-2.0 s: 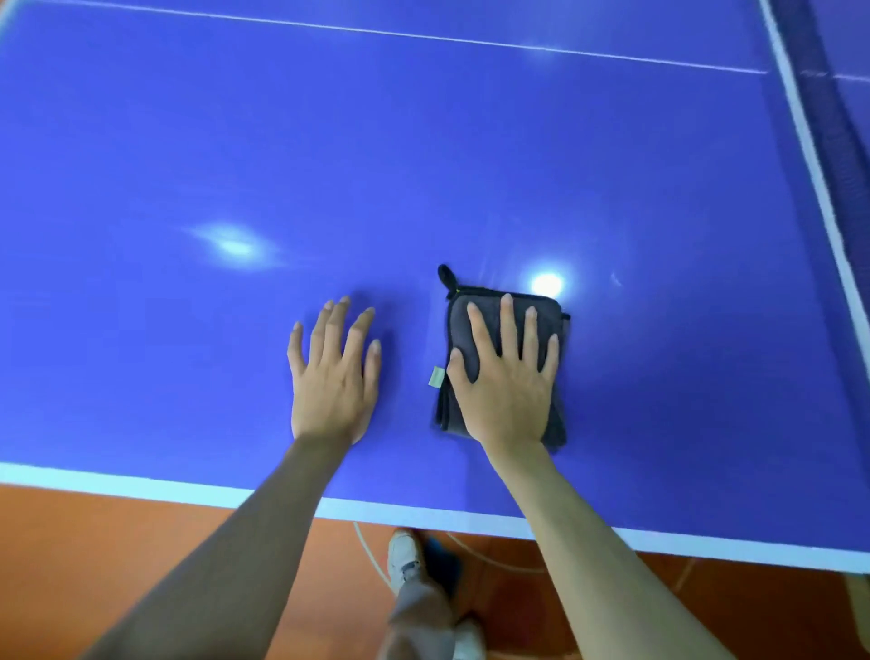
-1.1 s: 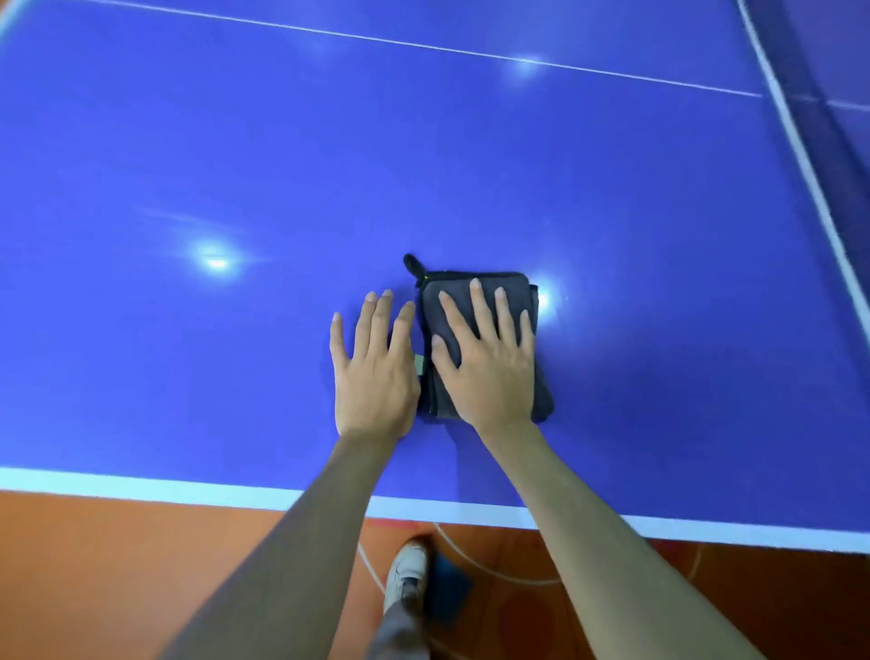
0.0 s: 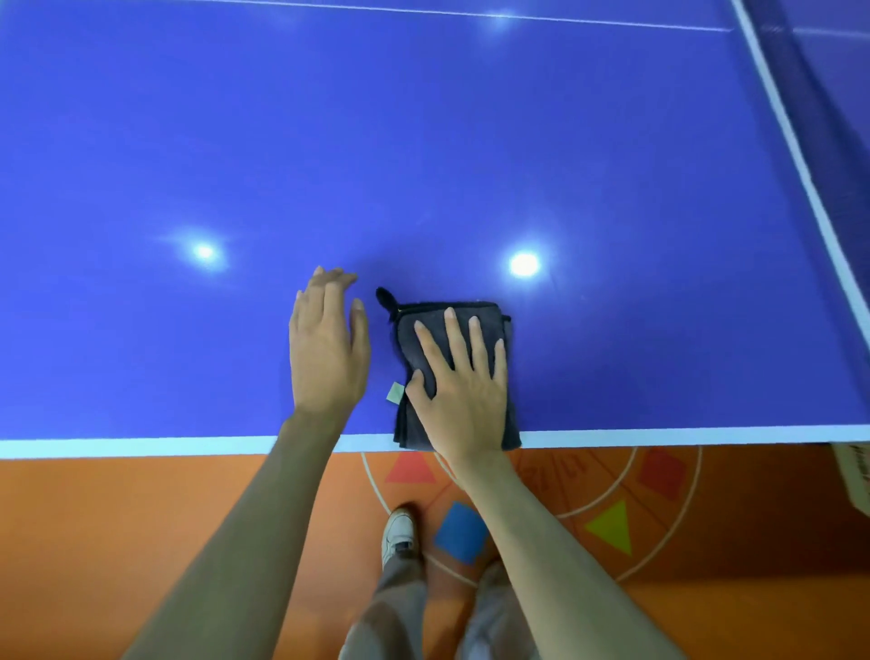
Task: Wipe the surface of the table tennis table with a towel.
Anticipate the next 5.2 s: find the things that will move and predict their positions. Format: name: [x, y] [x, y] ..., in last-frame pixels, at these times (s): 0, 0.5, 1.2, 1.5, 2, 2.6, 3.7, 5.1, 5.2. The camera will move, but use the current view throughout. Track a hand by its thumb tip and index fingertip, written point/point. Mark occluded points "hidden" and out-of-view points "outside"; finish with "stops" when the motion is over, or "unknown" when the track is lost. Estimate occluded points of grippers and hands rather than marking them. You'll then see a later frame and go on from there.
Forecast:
dark gray folded towel: [455, 376] [640, 371] [833, 374] [829, 337] [653, 325] [404, 323] [618, 255] [622, 201] [579, 201]
left hand: [351, 305]/[352, 282] [515, 334]/[509, 318] [707, 313]/[682, 301] [707, 286]/[688, 270] [501, 307]/[506, 287] [271, 327]/[285, 307] [512, 271]/[525, 255] [482, 202]/[486, 192] [442, 201]/[450, 186]
right hand: [424, 370]/[428, 323] [609, 365]/[613, 318] [795, 368]/[800, 322] [787, 323]/[805, 284] [615, 312]/[629, 272] [364, 316]/[378, 273] [594, 252]/[597, 211] [590, 191]/[603, 158] [547, 189]/[559, 157]

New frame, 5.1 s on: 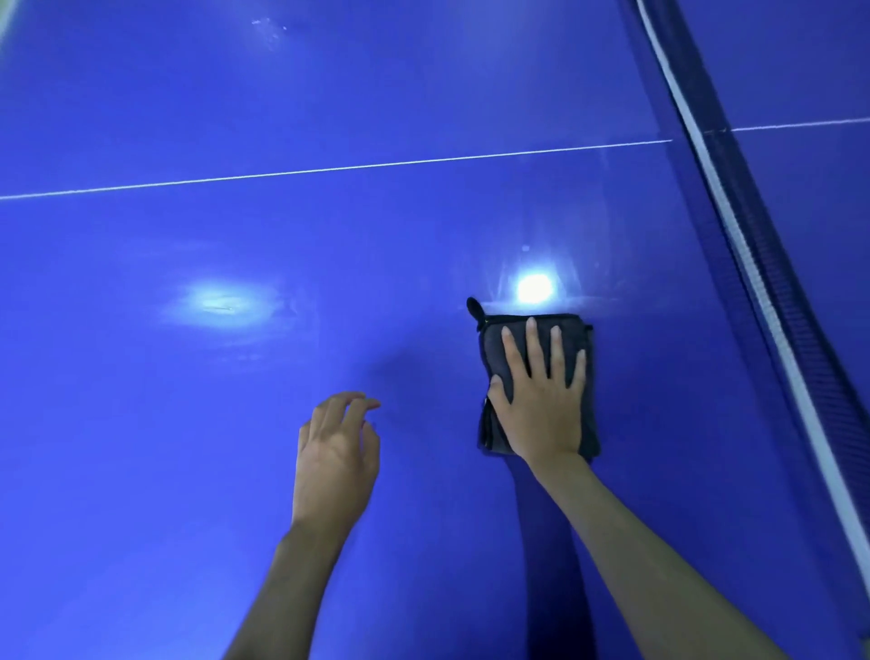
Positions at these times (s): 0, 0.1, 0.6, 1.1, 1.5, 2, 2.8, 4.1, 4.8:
dark gray folded towel: [538, 385] [489, 391] [310, 365] [408, 338] [567, 325] [723, 299] [531, 293] [410, 253] [692, 244]
left hand: [364, 430]/[373, 410] [321, 430]/[333, 407] [190, 447]/[197, 410] [279, 402]/[288, 366] [426, 378]/[438, 348] [542, 357]/[553, 334] [400, 375]/[411, 350] [335, 356]/[347, 341] [504, 307]/[511, 303]
right hand: [502, 376]/[517, 332] [452, 380]/[467, 337] [276, 362]/[285, 320] [383, 333]/[388, 294] [540, 319]/[545, 278] [684, 291]/[686, 253] [494, 285]/[503, 249] [381, 245]/[389, 212] [660, 234]/[669, 199]

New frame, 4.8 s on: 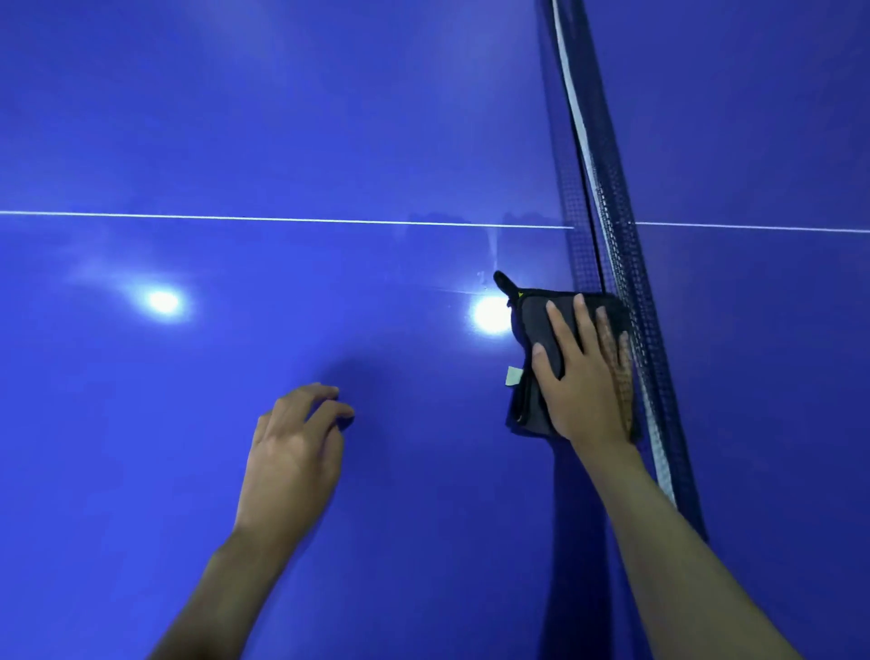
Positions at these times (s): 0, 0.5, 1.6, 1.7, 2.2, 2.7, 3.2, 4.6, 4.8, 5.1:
dark gray folded towel: [574, 363] [536, 288] [158, 308] [142, 338] [59, 550] outside outside outside outside outside
left hand: [323, 434]/[341, 423] [293, 412]/[307, 401] outside outside outside outside outside outside outside outside
right hand: [539, 346]/[555, 304] [495, 265]/[522, 231] [148, 320]/[116, 280] [136, 353]/[96, 312] [61, 565]/[9, 512] outside outside outside outside outside

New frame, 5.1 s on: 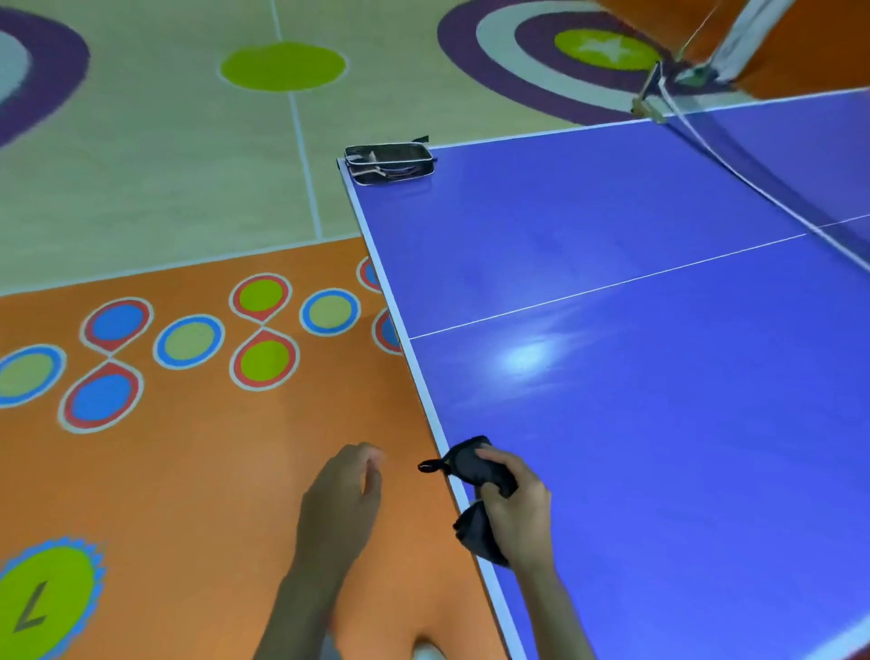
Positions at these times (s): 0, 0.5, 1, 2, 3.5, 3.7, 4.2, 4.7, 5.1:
dark gray folded towel: [485, 498] [399, 355] [428, 271] [424, 308] [413, 259] [433, 308] [418, 263] [415, 243] [469, 307]
left hand: [368, 469]/[381, 458] [315, 319]/[329, 317] [365, 232]/[374, 234] [412, 208]/[418, 212] [424, 207]/[437, 207] [424, 209]/[437, 207] [425, 209]/[437, 210] [422, 202]/[434, 204] [425, 210]/[435, 209]
right hand: [495, 497]/[478, 458] [409, 359]/[401, 323] [436, 272]/[441, 250] [421, 302]/[440, 298] [410, 249]/[433, 243] [432, 300]/[459, 297] [416, 254]/[440, 250] [414, 232]/[433, 227] [471, 295]/[496, 298]

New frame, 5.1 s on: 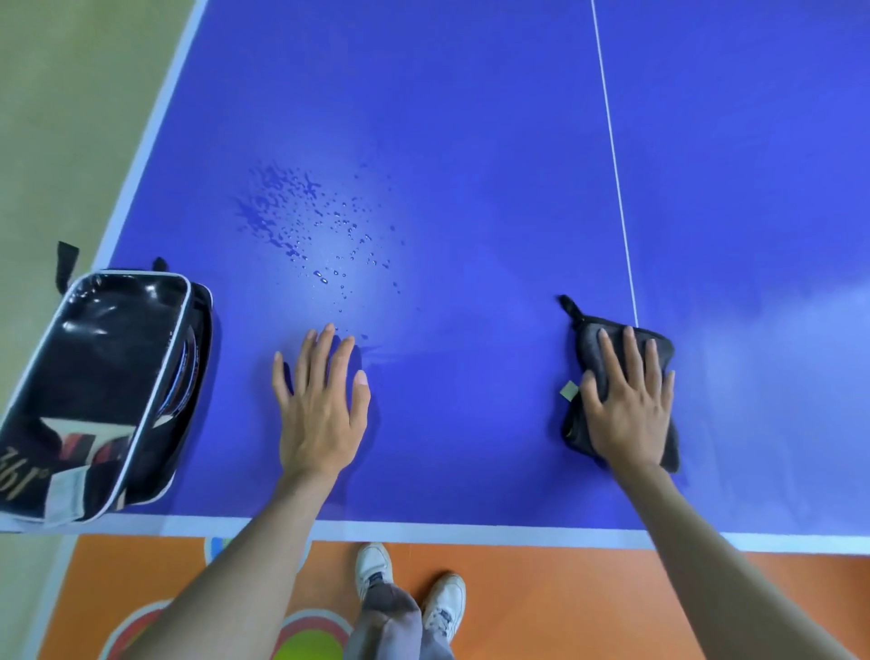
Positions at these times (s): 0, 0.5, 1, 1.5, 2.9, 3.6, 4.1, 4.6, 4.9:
dark gray folded towel: [623, 395] [389, 337] [536, 329] [616, 320] [620, 246] [438, 217] [527, 195] [587, 188] [469, 160]
left hand: [353, 371]/[341, 343] [338, 368]/[334, 338] [348, 297]/[340, 276] [373, 240]/[365, 224] [369, 161]/[360, 149] [362, 158]/[364, 139] [349, 103]/[341, 90] stops
right hand: [593, 377]/[607, 338] [354, 332]/[361, 291] [509, 316]/[521, 277] [590, 305]/[606, 270] [593, 237]/[602, 205] [409, 206]/[419, 173] [499, 185]/[510, 153] [564, 171]/[584, 149] [443, 146]/[458, 118]

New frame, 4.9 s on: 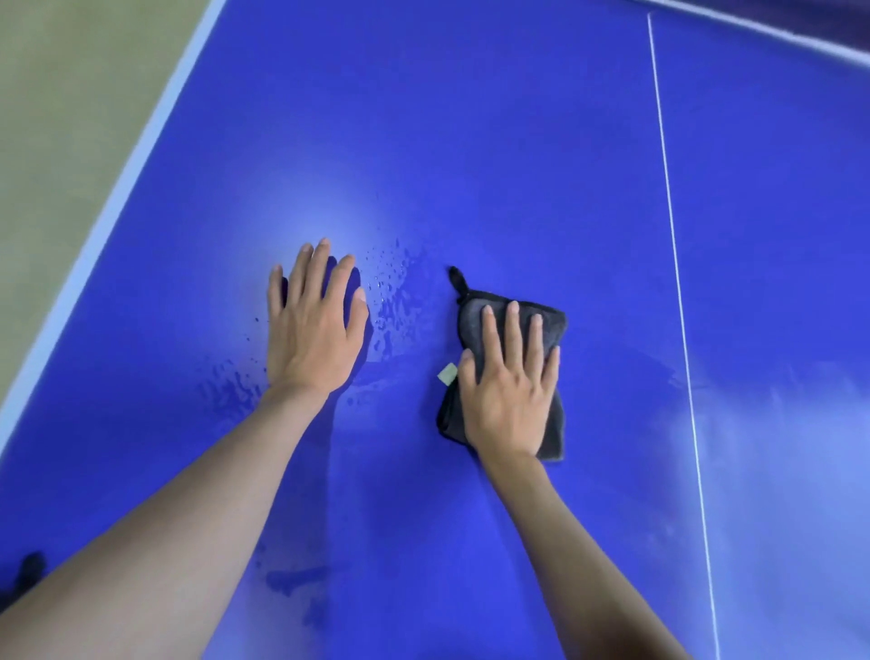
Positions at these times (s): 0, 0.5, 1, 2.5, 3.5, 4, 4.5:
dark gray folded towel: [506, 377] [511, 359] [658, 368] [522, 252] [516, 279] [328, 228] [156, 225]
left hand: [352, 291]/[339, 261] [356, 293]/[341, 260] [357, 291]/[338, 262] [353, 293]/[328, 262] [361, 296]/[341, 269] [111, 283]/[105, 243] [65, 306]/[56, 272]
right hand: [473, 354]/[496, 313] [479, 345]/[493, 301] [633, 340]/[659, 310] [494, 232]/[515, 196] [486, 259]/[506, 222] [291, 211]/[311, 171] [104, 212]/[119, 172]

